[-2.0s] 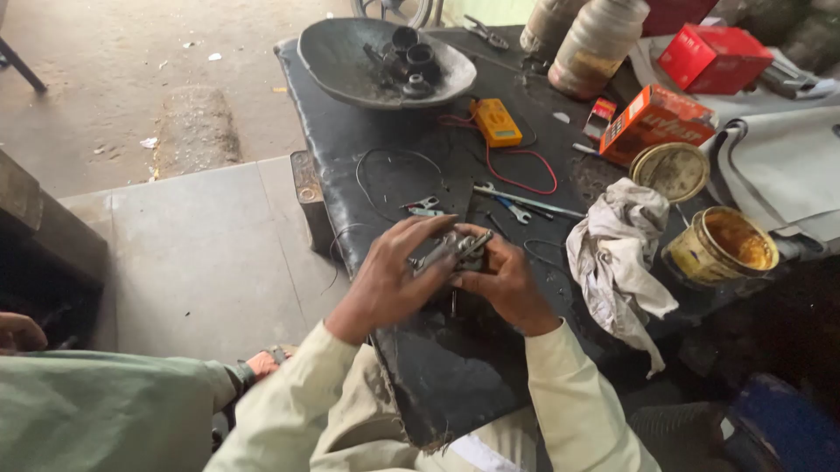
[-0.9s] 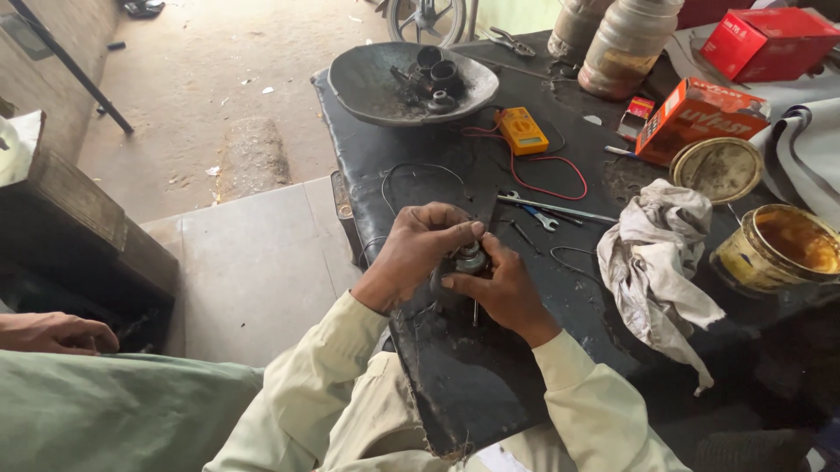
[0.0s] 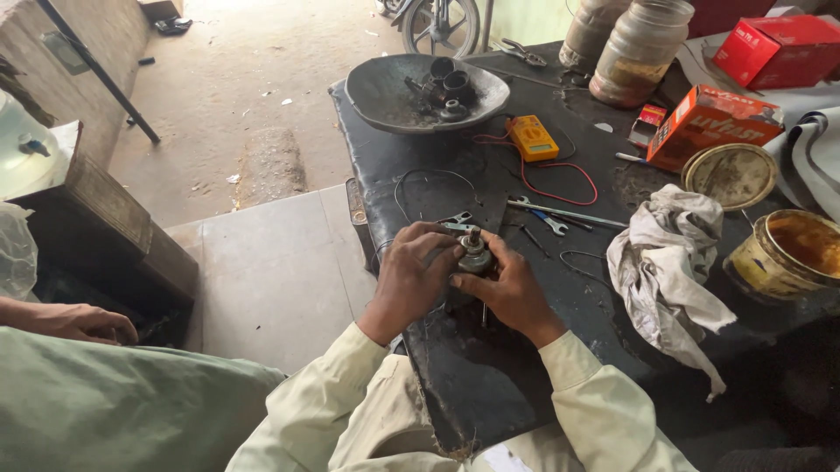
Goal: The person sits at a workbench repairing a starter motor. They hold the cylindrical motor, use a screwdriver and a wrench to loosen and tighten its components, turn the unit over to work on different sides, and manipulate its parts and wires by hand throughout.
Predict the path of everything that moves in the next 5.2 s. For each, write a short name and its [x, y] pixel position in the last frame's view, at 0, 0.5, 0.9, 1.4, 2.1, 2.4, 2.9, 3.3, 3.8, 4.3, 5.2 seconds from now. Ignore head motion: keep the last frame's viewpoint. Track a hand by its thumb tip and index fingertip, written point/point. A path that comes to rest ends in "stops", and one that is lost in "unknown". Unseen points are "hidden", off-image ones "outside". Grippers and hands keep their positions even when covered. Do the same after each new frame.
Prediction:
cylindrical metal starter motor: [474, 258] [475, 260] [477, 261] [474, 258] [473, 257] [464, 255] [427, 253] stops
long thin metal bolt: [483, 316] [483, 316] [483, 316] [483, 316] [483, 316] [483, 316] [483, 316] [470, 297] hidden hidden hidden
left hand: [457, 251]/[454, 241] [452, 254]/[449, 243] [462, 254]/[457, 243] [464, 249]/[454, 242] [462, 250]/[453, 242] [452, 244]/[444, 237] [400, 230]/[404, 229] [399, 230]/[404, 225] [404, 232]/[408, 231] stops
right hand: [456, 279]/[466, 230] [454, 283]/[464, 233] [458, 283]/[467, 230] [460, 286]/[477, 220] [455, 288]/[474, 217] [450, 285]/[470, 215] [441, 284]/[447, 233] [464, 285]/[483, 280] [474, 284]/[480, 282] [447, 250]/[453, 230] [417, 253]/[420, 224]

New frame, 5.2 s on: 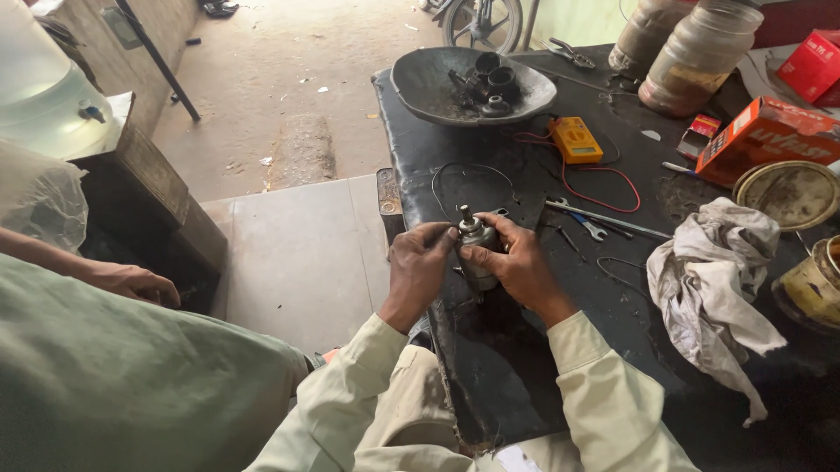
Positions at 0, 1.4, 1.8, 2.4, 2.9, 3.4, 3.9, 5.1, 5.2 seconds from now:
cylindrical metal starter motor: [478, 252] [515, 262] [516, 263] [520, 263] [518, 258] [524, 268] [542, 290] [545, 333] [536, 327]
long thin metal bolt: hidden [583, 274] [589, 251] [565, 242] [553, 240] [551, 254] [572, 281] [578, 336] [572, 337]
left hand: [454, 229]/[453, 225] [529, 278]/[518, 227] [533, 281]/[523, 238] [539, 284]/[525, 235] [535, 278]/[523, 233] [543, 290]/[532, 236] [553, 320]/[544, 233] [541, 370]/[548, 299] [543, 365]/[520, 278]
right hand: [465, 250]/[468, 220] [567, 285]/[569, 264] [590, 239]/[585, 234] [559, 231]/[562, 217] [558, 248]/[550, 237] [553, 266]/[549, 257] [573, 295]/[571, 286] [580, 337]/[567, 351] [577, 341]/[564, 351]

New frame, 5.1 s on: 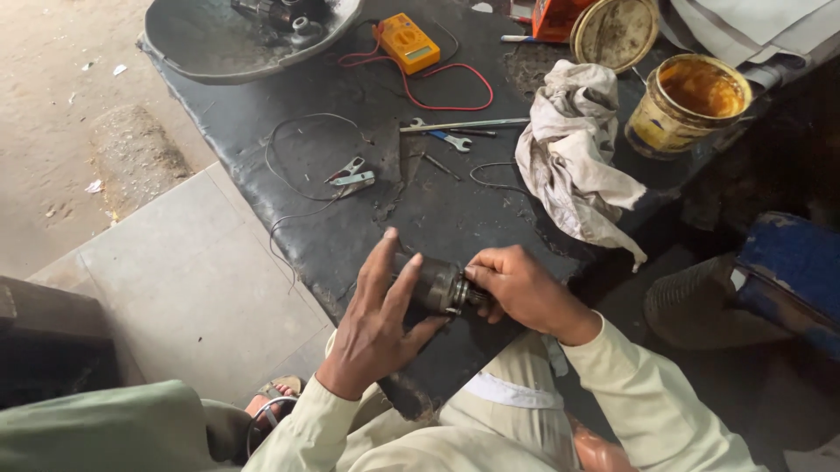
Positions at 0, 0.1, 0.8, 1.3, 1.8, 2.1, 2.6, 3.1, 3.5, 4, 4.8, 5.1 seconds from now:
cylindrical metal starter motor: [433, 285] [420, 286] [415, 278] [392, 298] [399, 307] [397, 309] [391, 310] [382, 295] stops
long thin metal bolt: [465, 274] [459, 278] [457, 267] [431, 268] [432, 280] [431, 283] [423, 283] [418, 260] [417, 261] [416, 259] stops
left hand: [439, 325]/[416, 257] [434, 325]/[375, 251] [407, 293]/[373, 250] [380, 315]/[369, 268] [382, 328]/[371, 275] [378, 332]/[370, 277] [373, 331]/[366, 279] [370, 313]/[359, 271] [375, 318]/[358, 273] [381, 316]/[358, 274] [377, 312]/[356, 272] [372, 310]/[356, 272]
right hand: [469, 271]/[464, 287] [467, 277]/[460, 290] [461, 262]/[458, 280] [432, 269]/[438, 289] [434, 277]/[440, 290] [432, 283]/[437, 288] [426, 283]/[433, 289] [434, 315]/[441, 302] [435, 310]/[435, 307] [436, 292]/[450, 311] [440, 294]/[444, 290] [435, 301]/[436, 294]

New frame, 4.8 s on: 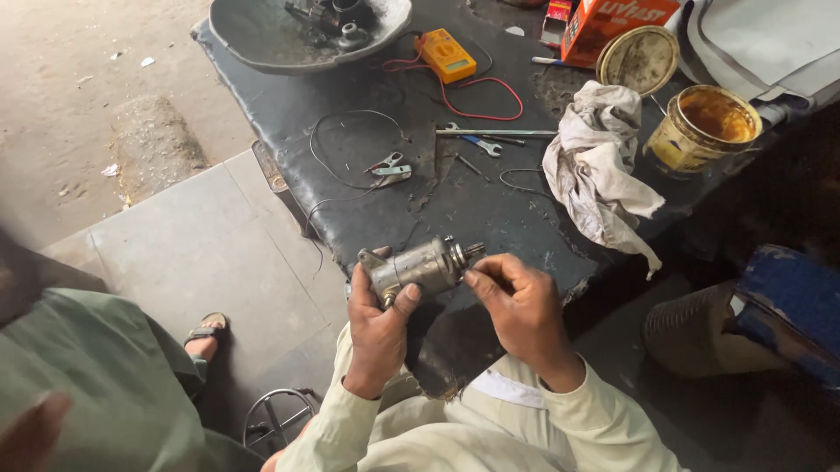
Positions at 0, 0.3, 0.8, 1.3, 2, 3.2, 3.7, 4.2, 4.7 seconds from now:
left hand: [412, 288]/[390, 253] [408, 285]/[390, 253] [406, 281]/[389, 253] [413, 285]/[388, 254] [406, 283]/[386, 252] [415, 280]/[396, 250] [420, 284]/[395, 255] [426, 288]/[398, 255] [437, 292]/[407, 256]
right hand: [473, 275]/[475, 273] [467, 281]/[467, 276] [457, 273]/[461, 271] [459, 270]/[462, 274] [467, 277]/[467, 262] [460, 269]/[461, 285] [466, 268]/[465, 285] [471, 279]/[466, 278] [478, 280]/[479, 298]

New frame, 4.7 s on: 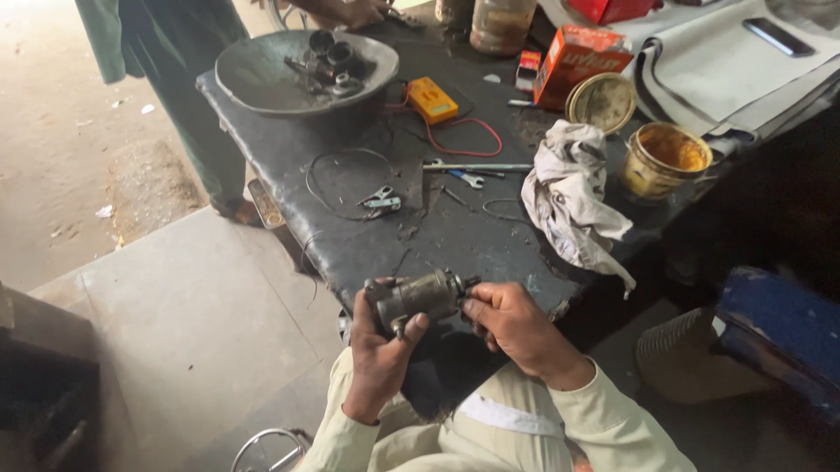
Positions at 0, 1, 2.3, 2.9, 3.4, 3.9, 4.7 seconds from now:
cylindrical metal starter motor: [415, 300] [424, 270] [402, 278] [392, 283] [379, 278] [409, 259] [400, 254]
left hand: [425, 317]/[397, 284] [392, 246]/[413, 259] [414, 313]/[371, 239] [408, 316]/[362, 245] [395, 302]/[379, 254] [406, 269]/[413, 266] [424, 286]/[370, 223]
right hand: [464, 305]/[465, 322] [429, 299]/[444, 246] [445, 303]/[443, 310] [433, 302]/[426, 313] [416, 295]/[408, 275] [433, 270]/[436, 262] [435, 272]/[435, 260]

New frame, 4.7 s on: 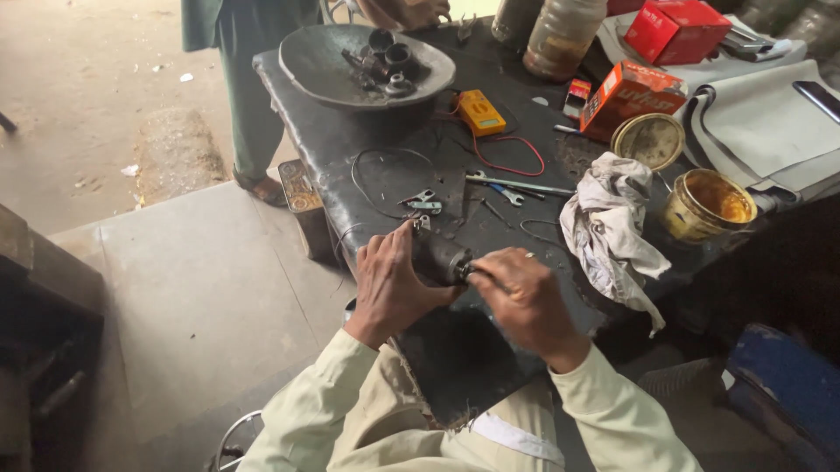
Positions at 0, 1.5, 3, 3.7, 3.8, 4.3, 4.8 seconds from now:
dirty white rag: [612, 231] [650, 209] [578, 246] [591, 252] [582, 266] [582, 266] [590, 268]
right hand: [475, 278]/[477, 266] [706, 186]/[707, 200] [536, 281]/[569, 243] [575, 284]/[584, 274] [496, 295]/[500, 287] [464, 293]/[461, 285] [641, 290]/[651, 286]

